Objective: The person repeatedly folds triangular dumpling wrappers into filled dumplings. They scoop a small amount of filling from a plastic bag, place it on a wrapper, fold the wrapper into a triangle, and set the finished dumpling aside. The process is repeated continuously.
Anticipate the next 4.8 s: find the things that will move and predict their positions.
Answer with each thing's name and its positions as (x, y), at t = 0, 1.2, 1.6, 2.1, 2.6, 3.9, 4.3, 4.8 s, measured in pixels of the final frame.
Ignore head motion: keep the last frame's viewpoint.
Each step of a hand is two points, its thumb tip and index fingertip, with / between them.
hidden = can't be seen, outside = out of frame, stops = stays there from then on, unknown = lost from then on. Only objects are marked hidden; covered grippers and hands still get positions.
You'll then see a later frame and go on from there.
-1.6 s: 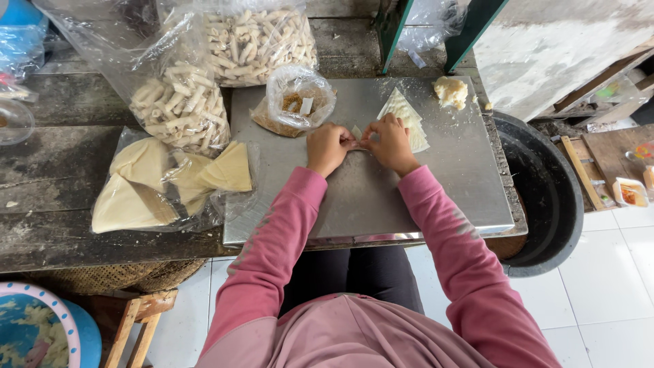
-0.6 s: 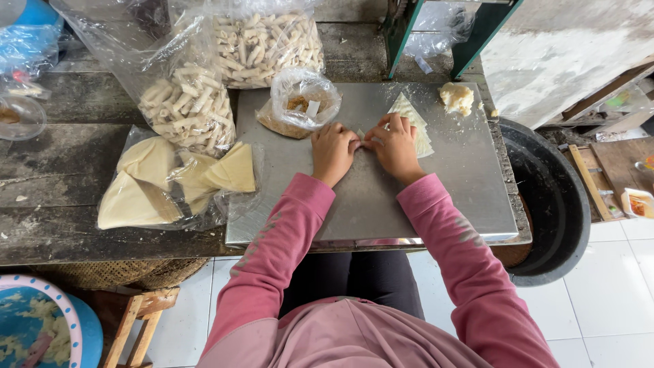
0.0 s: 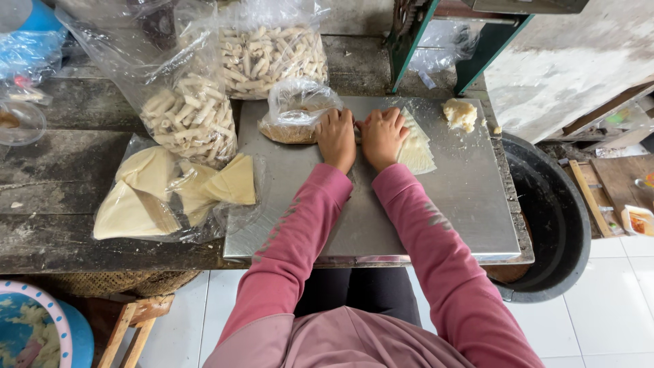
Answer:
triangular dumpling wrapper: hidden hidden (409, 144) (437, 122) (364, 159) hidden (365, 156) (366, 156)
small white scoop: (313, 117) (313, 117) (313, 117) (313, 117) (313, 117) (296, 122) (329, 109) (368, 155)
left hand: (348, 122)/(348, 118) (335, 121)/(341, 121) (391, 163)/(395, 158) (391, 164)/(398, 158) (353, 147)/(347, 145) (352, 160)/(346, 157) (357, 163)/(349, 157) (357, 168)/(348, 161)
right hand: (359, 124)/(370, 121) (397, 174)/(401, 161) (398, 171)/(405, 159) (442, 119)/(446, 118) (348, 115)/(350, 112) (301, 122)/(303, 120) (336, 104)/(339, 102) (372, 147)/(377, 145)

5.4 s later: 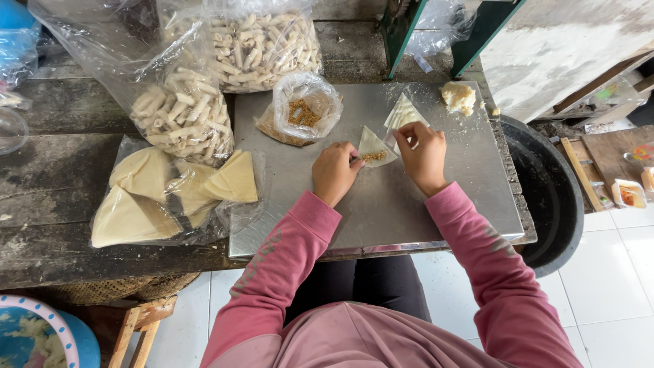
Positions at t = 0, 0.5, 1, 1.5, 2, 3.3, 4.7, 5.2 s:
small white scoop: (388, 134) (311, 112) stops
left hand: (363, 162)/(354, 156) (362, 164)/(353, 161) (360, 161)/(355, 160) (371, 159)/(373, 155) (374, 165)/(375, 158) (368, 155)/(369, 155) (370, 145)/(364, 143) (369, 146)/(361, 144)
right hand: (396, 130)/(400, 132) (352, 103)/(355, 96) (398, 158)/(404, 154) (395, 158)/(402, 155) (395, 153)/(398, 150) (379, 159)/(376, 151) (374, 148)/(379, 142) (374, 148)/(379, 142)

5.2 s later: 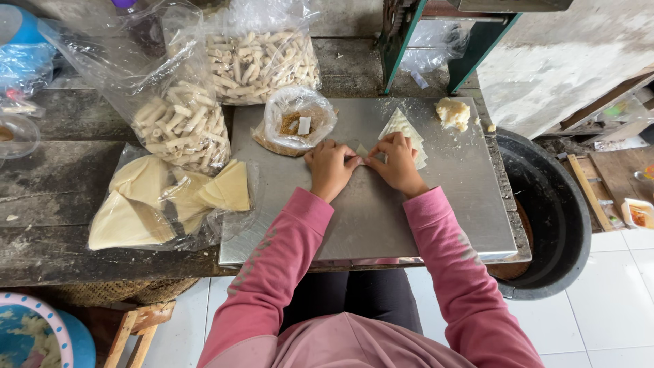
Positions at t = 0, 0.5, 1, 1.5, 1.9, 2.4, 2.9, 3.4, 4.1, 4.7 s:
triangular dumpling wrapper: (362, 155) (359, 156) (360, 158) (355, 146) (358, 138) (131, 31) hidden hidden hidden hidden
triangular dumpling wrapper: hidden hidden hidden hidden hidden hidden (397, 146) (403, 141) (375, 138) (355, 164)
left hand: (360, 159)/(352, 158) (355, 158)/(351, 157) (357, 162)/(354, 161) (347, 137)/(345, 132) (363, 138)/(348, 140) (122, 30)/(158, 44) (323, 119)/(327, 124) (384, 160)/(385, 154) (353, 151)/(355, 144) (347, 173)/(335, 164)
right hand: (366, 161)/(370, 155) (363, 160)/(368, 155) (365, 161)/(366, 155) (358, 138)/(369, 133) (384, 158)/(394, 147) (384, 154)/(389, 148) (394, 156)/(399, 146) (393, 165)/(396, 154) (381, 127)/(381, 125) (329, 114)/(330, 109)

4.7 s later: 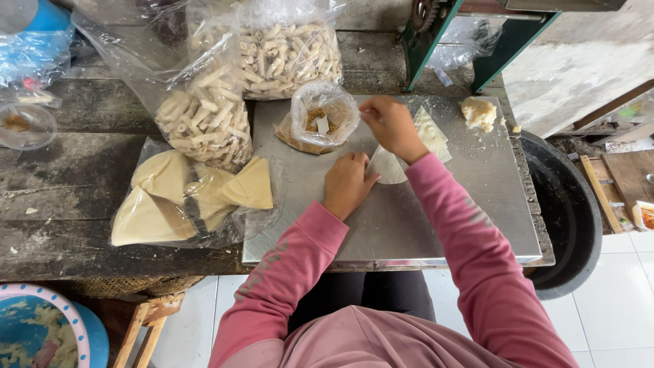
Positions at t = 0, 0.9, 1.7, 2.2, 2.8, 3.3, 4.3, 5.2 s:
triangular dumpling wrapper: (386, 167) (375, 183) (376, 177) (380, 174) stops
small white scoop: (322, 125) (315, 124) (322, 119) (328, 118) (383, 168) (390, 179) (320, 121) (320, 121)
left hand: (378, 175)/(366, 166) (365, 172)/(362, 165) (366, 173)/(360, 159) (365, 172)/(361, 163) (365, 175)/(361, 165) (366, 175)/(363, 165) (376, 178)/(372, 165) (375, 178)/(375, 170)
right hand: (363, 115)/(364, 110) (322, 121)/(314, 116) (328, 116)/(324, 112) (337, 113)/(335, 109) (393, 160)/(387, 157) (397, 179)/(392, 174) (402, 191)/(411, 188) (390, 194)/(380, 183)

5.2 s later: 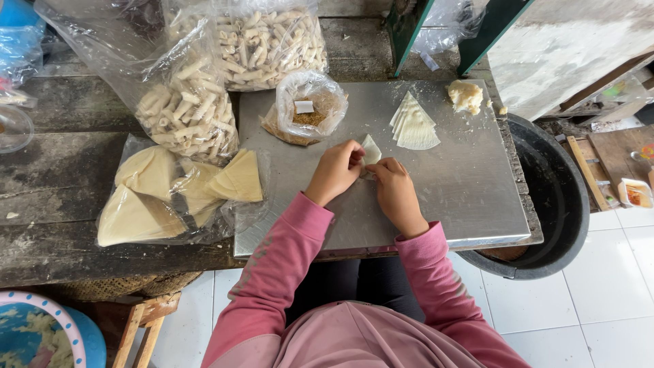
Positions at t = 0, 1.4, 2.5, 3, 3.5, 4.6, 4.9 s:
triangular dumpling wrapper: (370, 156) (369, 152) (370, 150) (366, 144) (364, 136) outside hidden
left hand: (362, 163)/(362, 154) (365, 162)/(357, 158) (364, 153)/(360, 151) (358, 151)/(363, 141) (355, 146)/(362, 128) outside/(139, 2) (355, 122)/(365, 114)
right hand: (378, 178)/(367, 167) (371, 163)/(378, 160) (375, 154)/(378, 149) (378, 154)/(371, 135) (385, 143)/(370, 119) (431, 126)/(418, 107) (431, 123)/(427, 110)

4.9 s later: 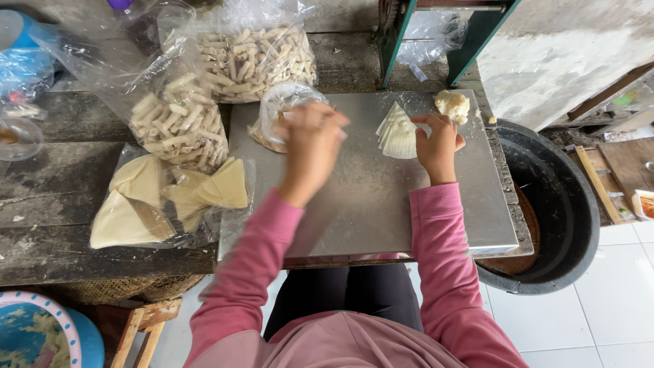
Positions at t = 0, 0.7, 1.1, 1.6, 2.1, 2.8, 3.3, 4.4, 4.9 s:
triangular dumpling wrapper: (403, 139) (409, 126) (408, 125) (396, 112) (366, 137) hidden hidden (354, 160) (347, 154)
left hand: (336, 133)/(344, 125) (380, 146)/(388, 135) (381, 145)/(391, 132) (377, 147)/(379, 141) (354, 155)/(347, 157) (348, 155)/(348, 159) stops
right hand: (418, 134)/(413, 121) (417, 121)/(420, 118) (421, 108)/(420, 105) (403, 94)/(399, 94) (295, 118)/(299, 110) (299, 107)/(297, 103) (303, 117)/(304, 114) (305, 115)/(307, 115) (298, 125)/(300, 124)

